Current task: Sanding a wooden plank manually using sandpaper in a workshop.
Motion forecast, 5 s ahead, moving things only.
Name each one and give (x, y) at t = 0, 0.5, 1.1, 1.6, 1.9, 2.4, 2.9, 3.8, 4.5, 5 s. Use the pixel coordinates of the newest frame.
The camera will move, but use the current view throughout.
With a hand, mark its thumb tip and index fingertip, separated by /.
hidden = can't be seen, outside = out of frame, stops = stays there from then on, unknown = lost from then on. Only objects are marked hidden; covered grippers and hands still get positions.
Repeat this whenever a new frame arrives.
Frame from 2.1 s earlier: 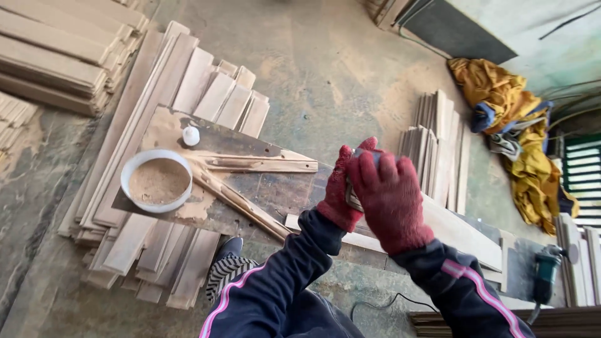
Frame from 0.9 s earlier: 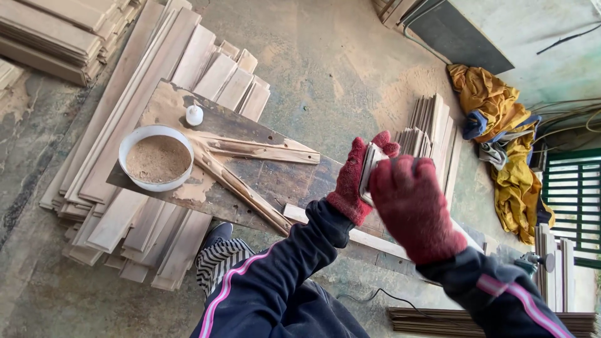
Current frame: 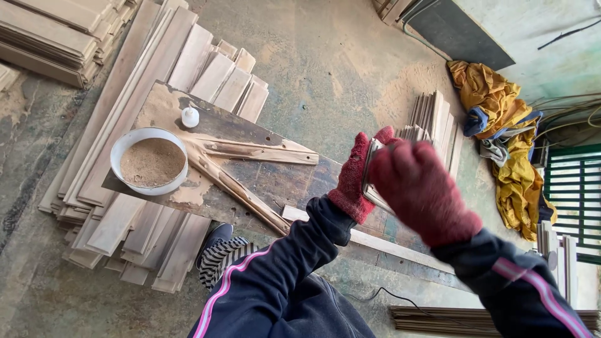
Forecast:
long pale wooden plank: (390, 192) (386, 190) (389, 195) (456, 217) (458, 217) (450, 218) (452, 212) (434, 205) (448, 210) (453, 211)
small grey sandpaper piece: (383, 146) (382, 146) (388, 142) (354, 197) hidden hidden hidden (365, 163) (393, 200) (404, 204)
left hand: (359, 133)/(388, 130) (357, 137)/(384, 130) (357, 131)/(388, 126) (359, 146)/(377, 139) (327, 144)/(349, 141) (323, 137)/(343, 135) (328, 138)/(348, 137) (330, 126)/(349, 127) (325, 124)/(348, 129) (340, 133)/(353, 130)
right hand: (395, 156)/(383, 161) (396, 156)/(388, 160) (399, 146)/(391, 152) (363, 222)/(356, 193) (351, 193)/(372, 171) (331, 184)/(356, 152) (342, 183)/(367, 160) (330, 201)/(352, 162) (391, 198)/(399, 191) (393, 214)/(401, 198)

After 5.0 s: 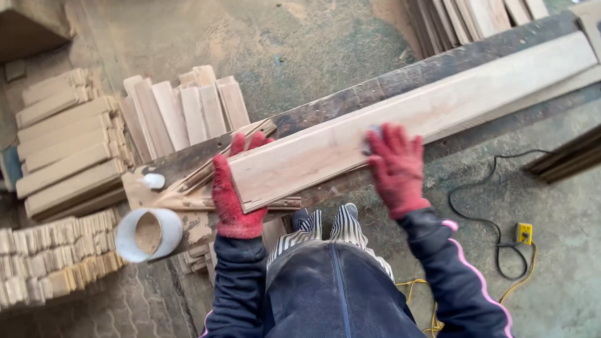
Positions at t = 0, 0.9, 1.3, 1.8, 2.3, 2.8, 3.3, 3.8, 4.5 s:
long pale wooden plank: (423, 113) (416, 116) (413, 115) (413, 111) (413, 111) (408, 113) (401, 116) (410, 113) (412, 110)
small grey sandpaper piece: (373, 139) (336, 154) (276, 189) (302, 170) (309, 163) (270, 165) (221, 168) (268, 143) (239, 149)
left hand: (215, 160)/(237, 136) (217, 161)/(239, 140) (215, 158)/(238, 136) (216, 155)/(240, 135) (218, 154)/(240, 134) (213, 152)/(235, 131) (217, 160)/(246, 138) (211, 167)/(245, 141) (198, 161)/(238, 131)
right hand: (365, 160)/(366, 133) (320, 199)/(325, 159) (262, 221)/(259, 200) (304, 181)/(295, 174) (307, 171)/(304, 159) (323, 167)/(318, 136) (226, 224)/(213, 172) (260, 194)/(262, 146) (223, 206)/(230, 152)

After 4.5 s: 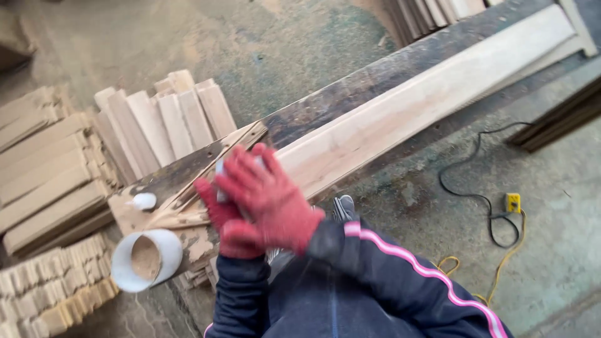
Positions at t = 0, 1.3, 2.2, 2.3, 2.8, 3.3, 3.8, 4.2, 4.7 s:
long pale wooden plank: (404, 110) (394, 112) (403, 116) (401, 115) (404, 108) (398, 110) (391, 108) (389, 108) (389, 118)
small grey sandpaper piece: (226, 173) (393, 134) (356, 157) (364, 152) (352, 145) (441, 100) (427, 109) (431, 110) (390, 142)
left hand: (183, 189)/(222, 151) (228, 210)/(210, 198) (246, 204)/(228, 197) (243, 203)/(227, 196) (247, 188)/(235, 184) (247, 189)/(242, 178) (251, 188)/(241, 174) (249, 191)/(247, 179) (254, 188)/(236, 188)
right hand: (218, 238)/(217, 177) (392, 196)/(391, 141) (360, 236)/(333, 184) (361, 238)/(329, 186) (346, 211)/(332, 161) (441, 113)/(445, 102) (420, 124)/(425, 112) (426, 123)/(430, 111) (388, 150)/(383, 148)

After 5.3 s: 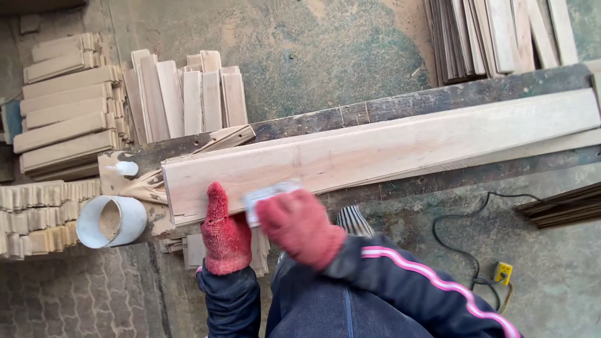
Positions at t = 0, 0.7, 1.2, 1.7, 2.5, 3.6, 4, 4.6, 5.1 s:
long pale wooden plank: (385, 150) (370, 144) (365, 145) (362, 147) (352, 152) (379, 157) (378, 154) (377, 153) (371, 146)
small grey sandpaper piece: (268, 200) (342, 165) (374, 163) (314, 152) (469, 110) (367, 139) (278, 172) (304, 151) (357, 164)
left hand: (219, 187)/(214, 183) (194, 189)/(203, 173) (197, 188)/(196, 169) (193, 188)/(192, 172) (190, 198)/(191, 184) (225, 200)/(225, 202) (217, 203)/(228, 191) (211, 197)/(218, 184) (207, 192)/(213, 181)
right hand: (260, 210)/(263, 212) (339, 179)/(343, 169) (366, 169)/(369, 167) (287, 215)/(297, 159) (457, 121)/(466, 110) (354, 166)/(363, 143) (267, 222)/(272, 164) (290, 194)/(287, 156) (341, 199)/(355, 159)

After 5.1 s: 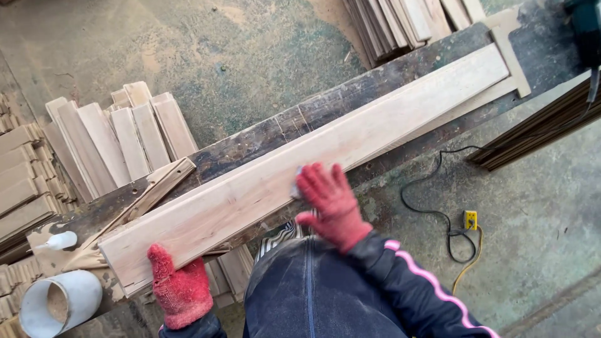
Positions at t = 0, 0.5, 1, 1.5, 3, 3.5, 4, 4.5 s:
long pale wooden plank: (315, 154) (320, 155) (320, 156) (314, 160) (317, 154) (322, 164) stops
small grey sandpaper piece: (300, 182) (300, 184) (351, 157) (341, 162) (294, 179) (346, 144) (259, 201) (298, 182)
left hand: (153, 255)/(159, 236) (153, 254)/(157, 234) (155, 256)/(159, 237) (154, 256)/(163, 240) (163, 259)/(176, 243) (160, 268)/(167, 249) (166, 265)/(163, 257) (176, 260)/(176, 252)
right hand: (294, 221)/(296, 178) (295, 221)/(293, 184) (340, 186)/(347, 153) (325, 198)/(332, 164) (288, 217)/(284, 183) (336, 176)/(339, 150) (268, 256)/(252, 219) (296, 217)/(287, 197)

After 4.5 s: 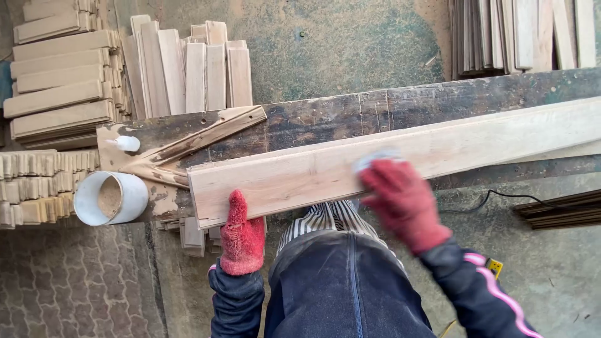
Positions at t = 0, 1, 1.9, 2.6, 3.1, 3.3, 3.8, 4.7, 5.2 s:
long pale wooden plank: (404, 154) (406, 153) (406, 153) (411, 149) (411, 148) (407, 145) (399, 145) (376, 137) (393, 136)
small grey sandpaper piece: (376, 161) (294, 191) (248, 188) (269, 177) (319, 148) (314, 156) (354, 179) (349, 160) (329, 160)
left hand: (237, 194)/(233, 187) (219, 196)/(249, 176) (228, 191)/(252, 185) (203, 196)/(226, 175) (204, 195)/(229, 168) (208, 192)/(232, 167) (231, 184)/(222, 165) (191, 182)/(195, 148) (200, 170)/(219, 140)
right hand: (359, 195)/(361, 172) (291, 201)/(284, 188) (239, 212)/(241, 197) (265, 189)/(265, 181) (315, 156)/(314, 155) (310, 168)/(305, 165) (340, 192)/(350, 179) (340, 181)/(346, 165) (306, 196)/(325, 165)

